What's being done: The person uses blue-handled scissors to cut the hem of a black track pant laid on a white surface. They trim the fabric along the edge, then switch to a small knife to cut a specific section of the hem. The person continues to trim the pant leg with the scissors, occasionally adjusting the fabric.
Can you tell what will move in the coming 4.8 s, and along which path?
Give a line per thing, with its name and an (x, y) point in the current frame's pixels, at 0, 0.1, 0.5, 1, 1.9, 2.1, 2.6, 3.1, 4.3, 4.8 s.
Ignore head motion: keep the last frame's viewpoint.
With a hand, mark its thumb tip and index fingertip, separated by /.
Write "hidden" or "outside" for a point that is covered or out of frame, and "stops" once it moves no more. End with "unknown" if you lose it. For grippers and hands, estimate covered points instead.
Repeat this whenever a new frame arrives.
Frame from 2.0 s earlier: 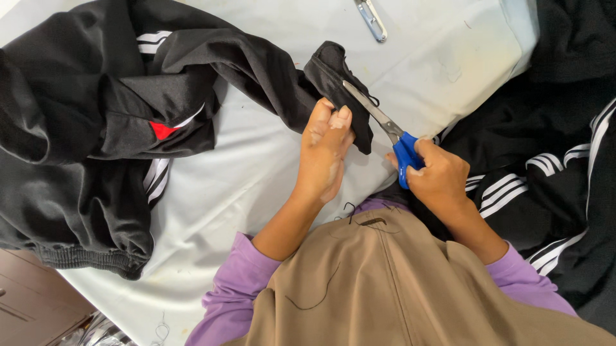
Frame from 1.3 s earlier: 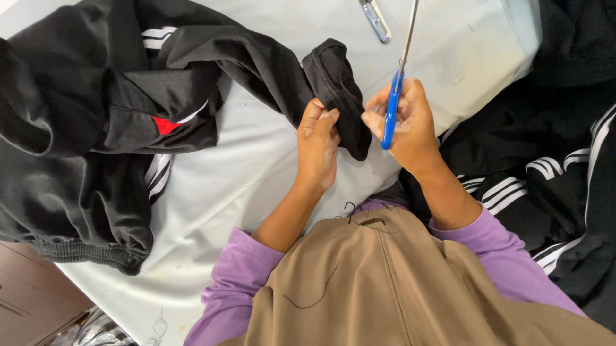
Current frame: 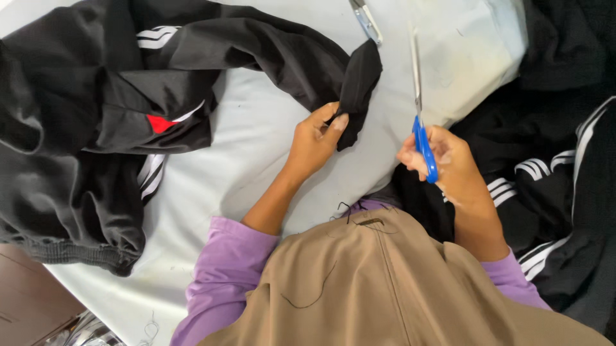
blue-handled scissors: (419, 115) (428, 108) (414, 115) (403, 96) (370, 72) (372, 71) (400, 82) (367, 118) (392, 130) (392, 127)
left hand: (342, 118)/(352, 112) (343, 127)/(334, 134) (373, 54)/(342, 41) (297, 75)/(277, 86) (317, 102)/(300, 131) (328, 111)/(313, 125) (312, 86)/(318, 95) (325, 97)/(335, 93) (320, 98)/(332, 89) (319, 101)/(330, 92)
right hand: (400, 154)/(408, 148) (404, 145)/(408, 141) (390, 148)/(393, 148) (369, 138)/(389, 126) (341, 110)/(354, 104) (341, 109)/(354, 102) (350, 119)/(363, 119) (359, 158)/(366, 146) (403, 161)/(419, 153) (407, 157)/(420, 153)

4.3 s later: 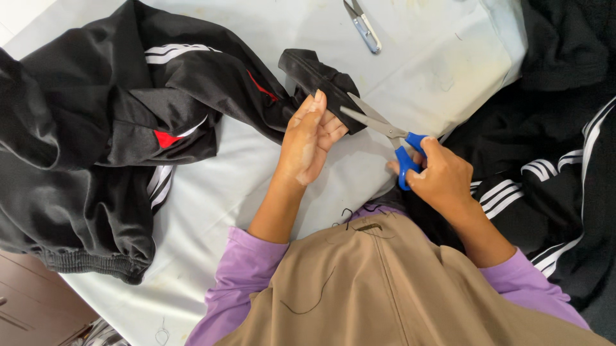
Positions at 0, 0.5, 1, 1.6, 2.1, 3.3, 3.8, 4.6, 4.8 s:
blue-handled scissors: (394, 134) (393, 130) (389, 129) (395, 130) (395, 128) (425, 61) (418, 28) (408, 40) (408, 40)
left hand: (321, 104)/(333, 95) (321, 107)/(331, 98) (323, 109)/(334, 100) (325, 108)/(335, 99) (329, 109)/(339, 101) (316, 99)/(316, 106) (281, 91)/(291, 91) stops
right hand: (406, 164)/(421, 156) (409, 160)/(422, 155) (383, 166)/(415, 149) (402, 156)/(418, 149) (396, 156)/(423, 149) (407, 104)/(426, 96) (416, 81)/(444, 45) (332, 128)/(333, 124) (353, 155)/(352, 151)

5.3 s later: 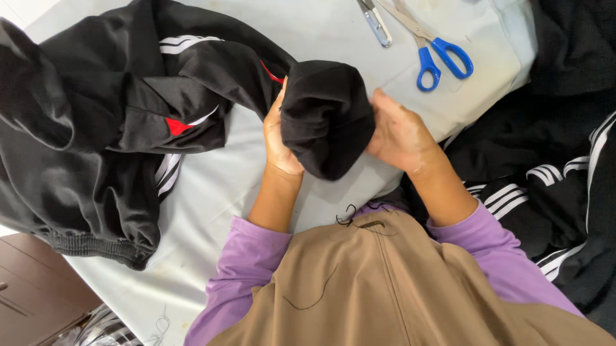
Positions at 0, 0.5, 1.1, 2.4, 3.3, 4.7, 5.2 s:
black track pants with white stripes and red accents: (146, 115) (145, 119) (141, 119) (162, 119) (321, 48) (296, 60) (271, 65)
left hand: (284, 84)/(297, 71) (315, 106)/(308, 80) (266, 84)/(275, 72) (246, 114)/(239, 99) (236, 8)/(222, 13) (274, 90)/(273, 58) (270, 91)/(259, 100)
right hand: (378, 93)/(357, 107) (381, 107)/(386, 97) (385, 93)/(382, 72) (397, 7)/outside (386, 126)/(444, 20) (450, 32)/(444, 28) (414, 37)/(397, 32)

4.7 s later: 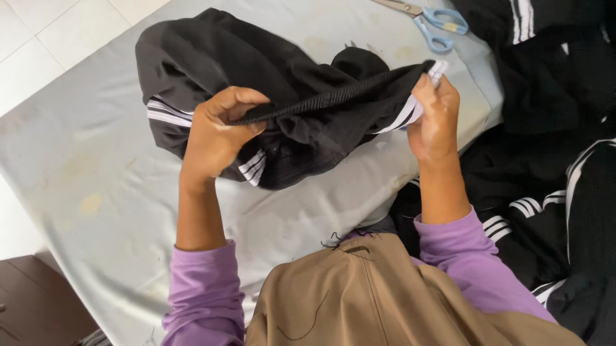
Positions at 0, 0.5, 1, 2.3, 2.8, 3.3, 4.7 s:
black track pants with white stripes and red accents: (284, 101) (264, 104) (262, 97) (418, 137) hidden hidden hidden
left hand: (264, 125)/(263, 99) (262, 125)/(252, 133) (297, 156)/(267, 107) outside unknown
right hand: (414, 80)/(411, 76) (387, 83)/(374, 78) (384, 86)/(373, 79) (505, 21)/outside unknown

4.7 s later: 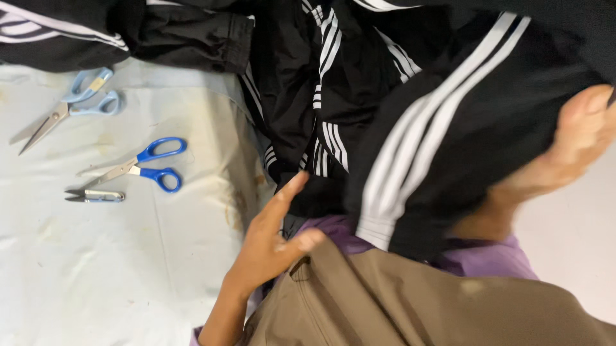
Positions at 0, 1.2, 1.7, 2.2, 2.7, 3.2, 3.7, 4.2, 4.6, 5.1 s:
black track pants with white stripes: (462, 135) (267, 237) (231, 284) (18, 344) outside outside outside outside outside outside
left hand: (321, 239)/(300, 174) outside outside outside outside outside (133, 326)/(103, 327) outside outside/(113, 330) outside
right hand: (575, 96)/outside (135, 111)/(128, 90) (64, 203)/(50, 178) outside (119, 305)/(89, 272) (145, 330)/(112, 320) (180, 263)/(150, 254) (166, 232)/(161, 234) (133, 261)/(135, 274) (109, 275)/(129, 267)

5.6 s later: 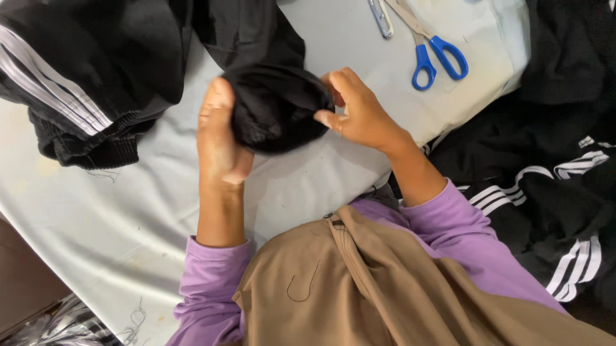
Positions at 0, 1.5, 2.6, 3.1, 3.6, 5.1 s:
black track pants with white stripes: (168, 58) (162, 84) (173, 67) (176, 67) (171, 68) (171, 70)
small thread snips: (381, 16) (381, 16) (381, 16) (381, 16) (381, 16) (371, 122)
left hand: (222, 84)/(240, 78) (247, 72)/(247, 52) (262, 77)/(258, 68) (311, 134)/(300, 138) (311, 104)/(311, 110) (333, 104)/(335, 103)
right hand: (320, 115)/(318, 93) (356, 44)/(354, 24) (340, 147)/(336, 147) (333, 147)/(331, 145) (352, 118)/(348, 119) (352, 118)/(357, 119)

